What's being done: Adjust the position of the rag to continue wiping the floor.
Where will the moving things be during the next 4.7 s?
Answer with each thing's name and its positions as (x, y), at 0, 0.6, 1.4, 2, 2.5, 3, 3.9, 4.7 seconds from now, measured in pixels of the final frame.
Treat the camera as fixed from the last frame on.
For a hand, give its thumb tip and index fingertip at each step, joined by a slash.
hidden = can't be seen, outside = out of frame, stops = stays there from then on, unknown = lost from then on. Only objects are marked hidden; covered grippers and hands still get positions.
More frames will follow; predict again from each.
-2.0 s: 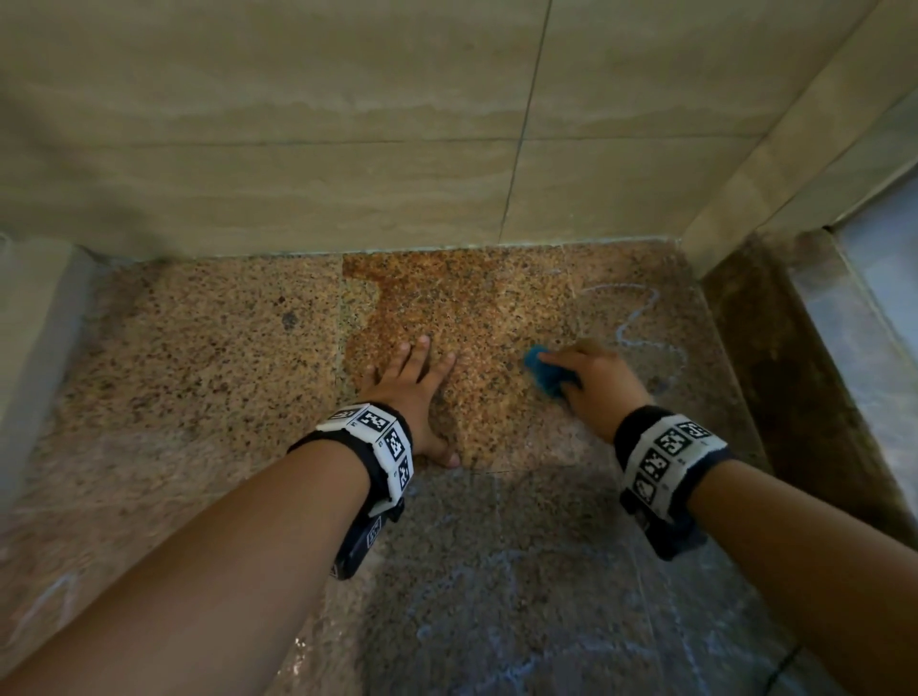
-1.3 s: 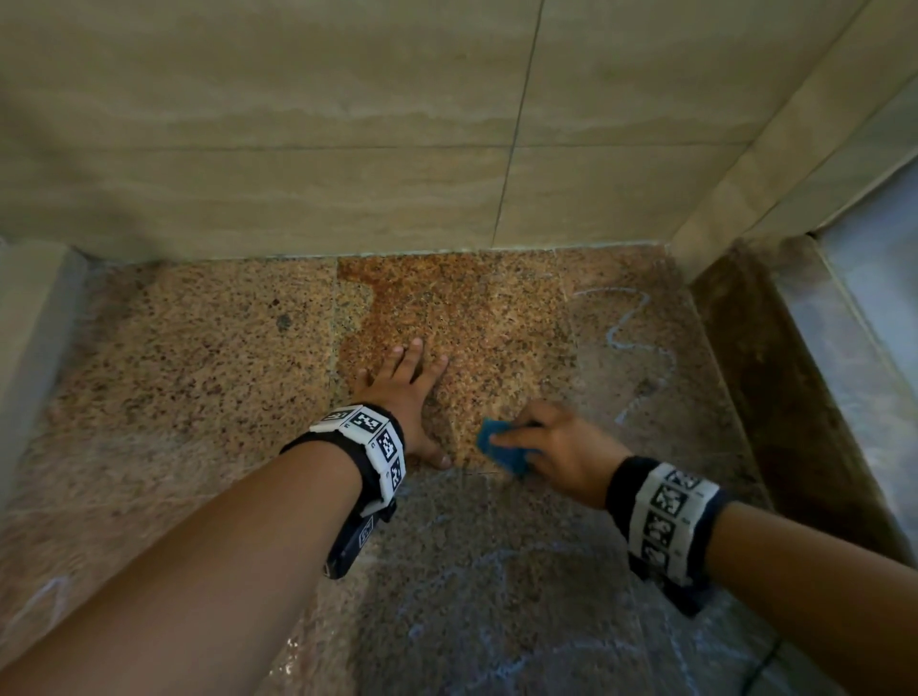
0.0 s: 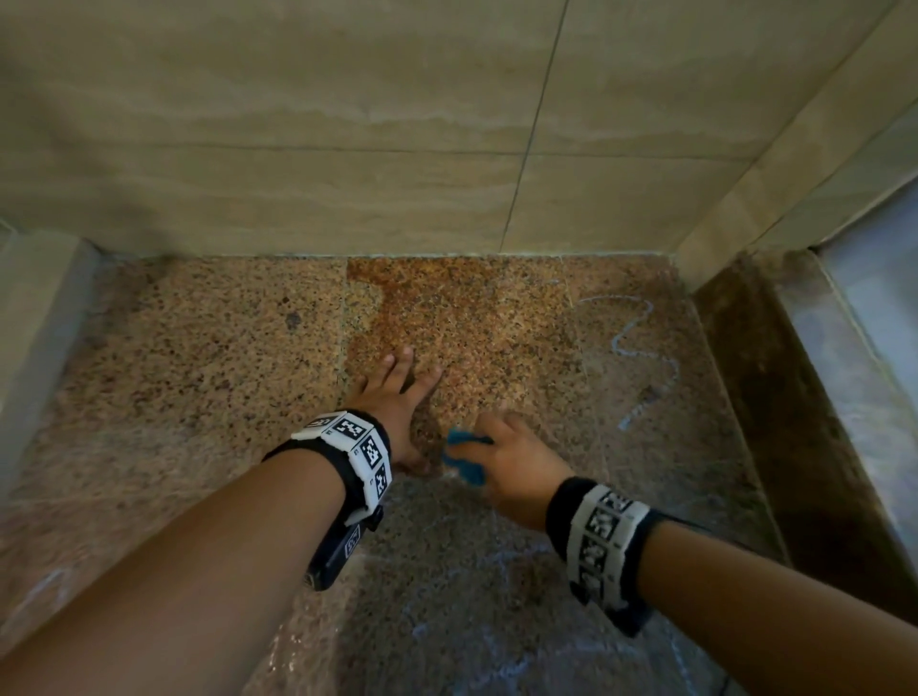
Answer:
blue rag: (465, 455) (533, 377) (543, 279) (481, 299) (534, 288) (615, 264) (640, 267) (599, 302)
left hand: (427, 466)/(437, 365) (454, 426)/(443, 346) (498, 397)/(466, 303) stops
right hand: (474, 471)/(444, 438) (550, 384)/(530, 345) (551, 278)/(542, 259) (487, 309)/(485, 303) (547, 292)/(533, 269) (639, 270)/(618, 254) (650, 277)/(636, 258) (618, 308)/(598, 287)

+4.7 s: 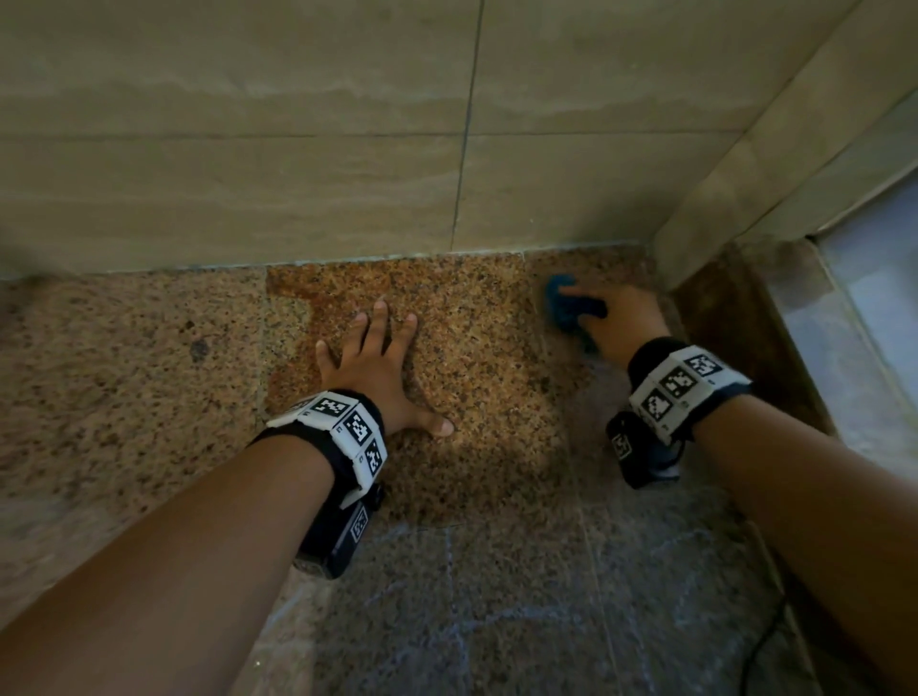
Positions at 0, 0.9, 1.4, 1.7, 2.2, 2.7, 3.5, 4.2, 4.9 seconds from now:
blue rag: (567, 307) (557, 329) (547, 343) (587, 321) (600, 343) (557, 368) (626, 362) (621, 389) (605, 419)
left hand: (451, 429)/(411, 314) (452, 428)/(411, 313) (451, 429)/(411, 313) (453, 428)/(413, 313) (466, 453)/(456, 330) (469, 480)/(456, 356) (469, 477)/(456, 354) (469, 478)/(456, 354) (465, 502)/(464, 379)
right hand: (588, 313)/(565, 289) (581, 339)/(555, 313) (575, 347)/(544, 322) (607, 336)/(588, 306) (618, 361)/(597, 330) (573, 379)/(550, 354) (647, 379)/(623, 351) (651, 398)/(620, 372) (624, 436)/(598, 404)

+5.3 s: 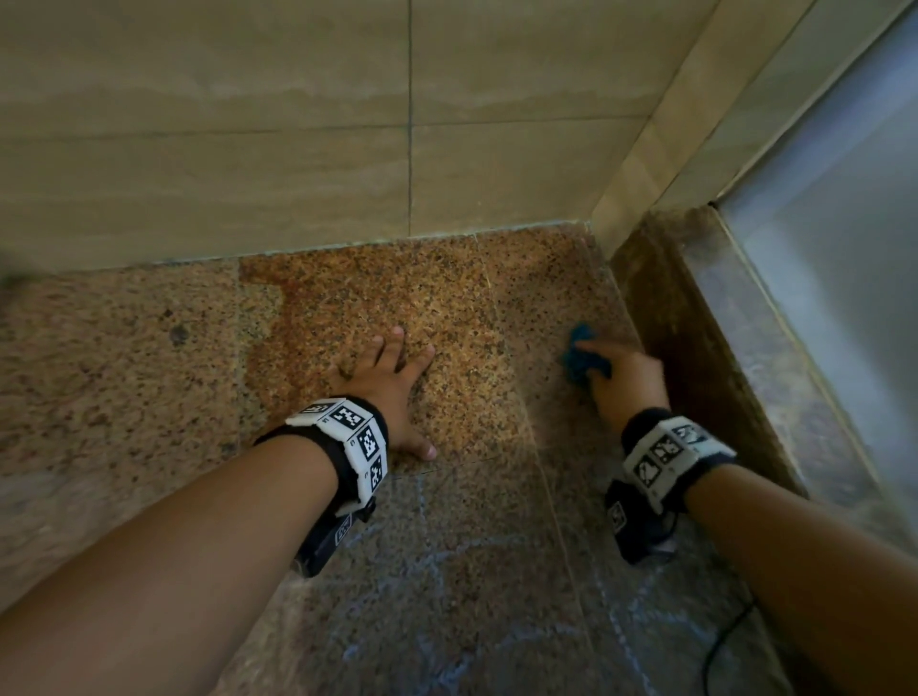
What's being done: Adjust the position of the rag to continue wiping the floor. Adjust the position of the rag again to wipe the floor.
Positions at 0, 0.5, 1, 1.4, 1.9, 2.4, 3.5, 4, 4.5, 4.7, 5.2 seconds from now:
blue rag: (582, 356) (586, 355) (577, 337) (617, 375) (633, 394) (453, 435) (380, 361) (390, 339) (351, 345) (343, 366) (352, 382)
left hand: (435, 454)/(430, 347) (435, 455)/(428, 349) (435, 456)/(428, 348) (436, 456)/(429, 349) (435, 456)/(429, 349) (386, 434)/(380, 351) (355, 367)/(344, 366) (347, 430)/(335, 411) (305, 336)/(314, 339) (303, 318)/(320, 314) (328, 331)/(321, 323)
right hand: (601, 370)/(581, 343) (601, 371)/(582, 343) (587, 352)/(573, 326) (627, 392)/(611, 361) (645, 413)/(633, 380) (464, 440)/(445, 399) (401, 332)/(398, 339) (417, 277)/(412, 282) (409, 321)/(400, 310) (411, 376)/(405, 371) (374, 335)/(379, 330)

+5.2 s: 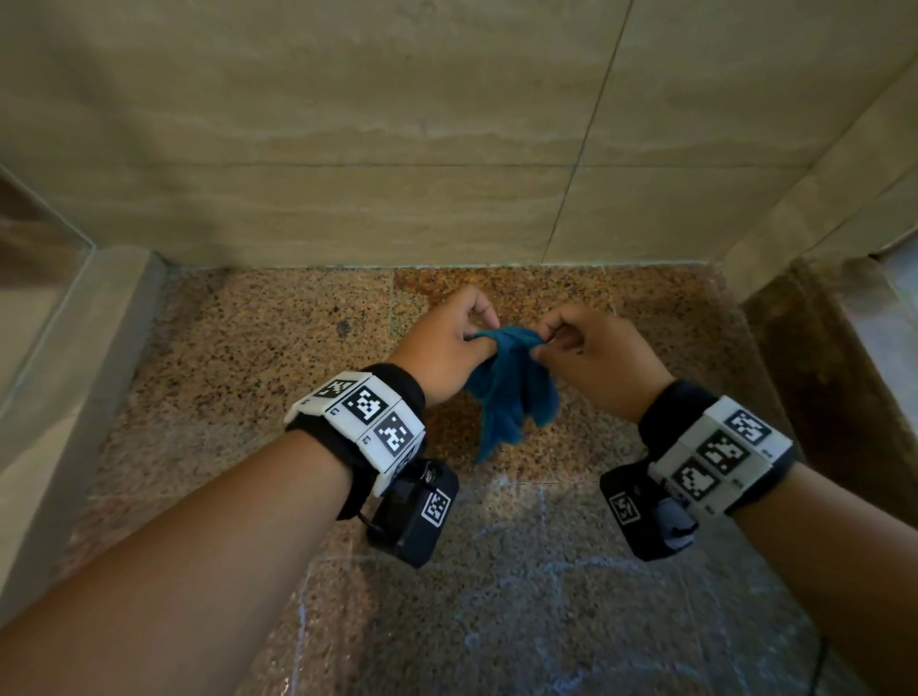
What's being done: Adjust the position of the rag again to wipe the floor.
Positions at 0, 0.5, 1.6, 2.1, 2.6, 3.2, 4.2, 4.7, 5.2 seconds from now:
blue rag: (511, 385) (540, 368) (518, 355) (525, 344) (702, 573) outside (236, 482) (185, 479) (114, 597)
left hand: (494, 337)/(497, 329) (505, 400)/(512, 341) (518, 366)/(508, 308) (525, 366)/(459, 311) outside/(86, 354) outside outside/(104, 589) outside/(101, 592) outside/(98, 593)
right hand: (533, 346)/(540, 342) (564, 315)/(566, 320) (544, 368)/(528, 315) (513, 366)/(467, 242) (690, 516)/(573, 349) outside (240, 500)/(230, 469) (203, 488)/(182, 473) (135, 595)/(79, 582)

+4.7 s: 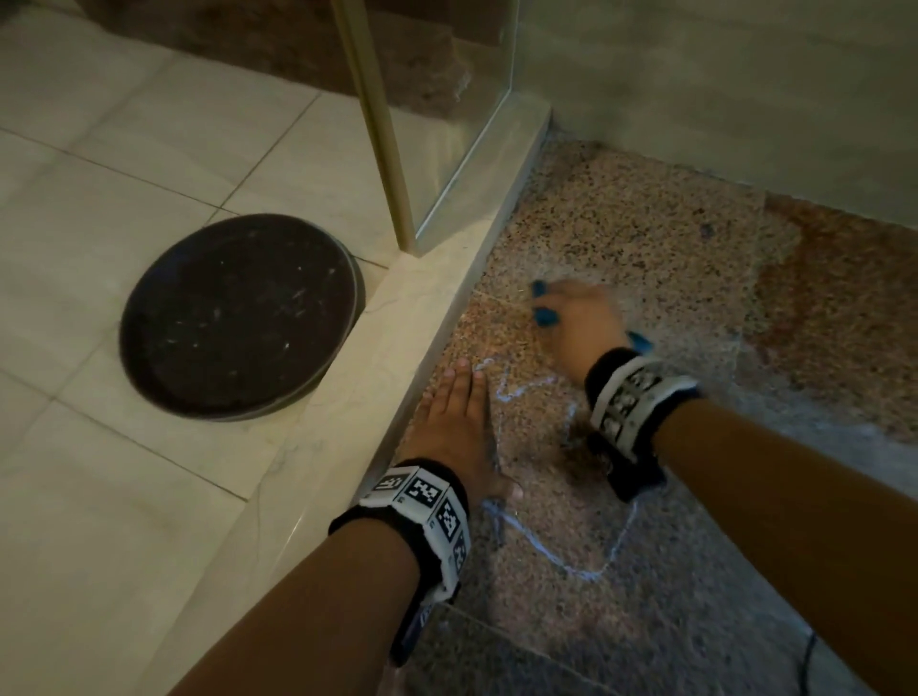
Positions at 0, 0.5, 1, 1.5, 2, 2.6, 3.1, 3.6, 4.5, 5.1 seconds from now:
blue rag: (545, 309) (493, 373) (515, 357) (525, 357) (525, 342) (469, 375) (485, 390) (522, 435) (513, 430) (492, 464)
left hand: (520, 485)/(477, 365) (519, 484)/(476, 366) (519, 489)/(469, 371) (514, 500)/(455, 383) (513, 499)/(456, 382) (514, 498)/(458, 384) (513, 498)/(457, 386) (518, 513)/(463, 385) (495, 549)/(461, 407) (495, 549)/(460, 407)
right hand: (564, 321)/(538, 304) (511, 378)/(470, 349) (533, 366)/(500, 339) (546, 366)/(520, 339) (540, 356)/(523, 327) (489, 378)/(459, 345) (503, 404)/(467, 381) (541, 452)/(510, 414) (535, 446)/(507, 400) (513, 467)/(478, 426)

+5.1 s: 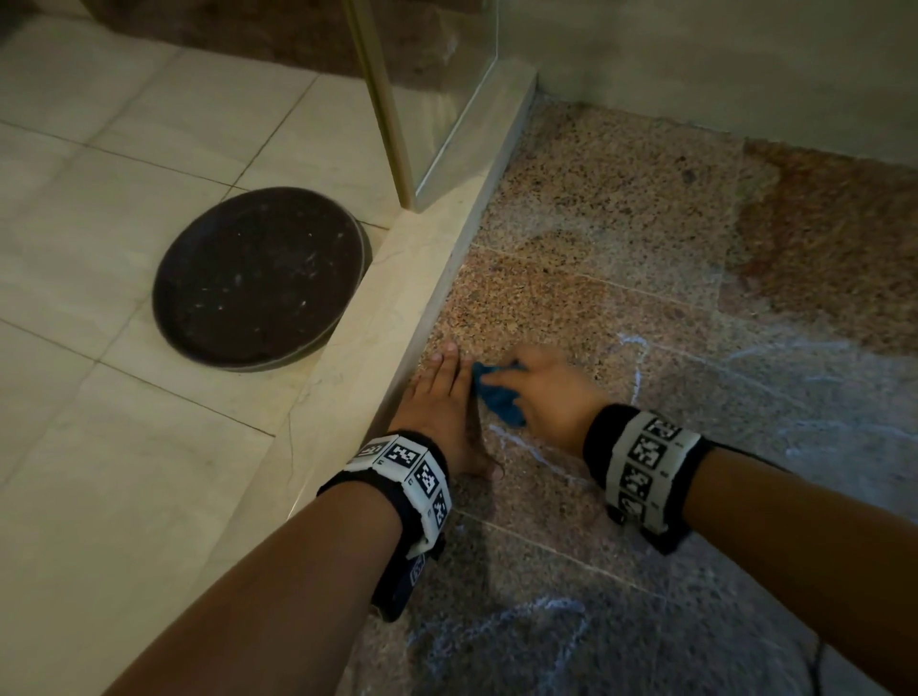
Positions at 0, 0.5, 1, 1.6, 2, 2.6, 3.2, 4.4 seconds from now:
blue rag: (496, 393) (520, 371) (556, 353) (589, 352) (621, 302) (560, 332) (663, 323) (624, 405)
left hand: (503, 467)/(465, 346) (503, 468)/(467, 345) (503, 471)/(469, 347) (552, 417)/(514, 323) (549, 418)/(513, 325) (549, 418)/(513, 325) (549, 419)/(513, 326) (544, 420)/(511, 332)
right hand: (516, 394)/(483, 361) (535, 377)/(506, 350) (571, 367)/(542, 338) (589, 368)/(571, 347) (617, 298)/(624, 288) (585, 334)/(546, 311) (676, 325)/(653, 303) (637, 417)/(615, 406)

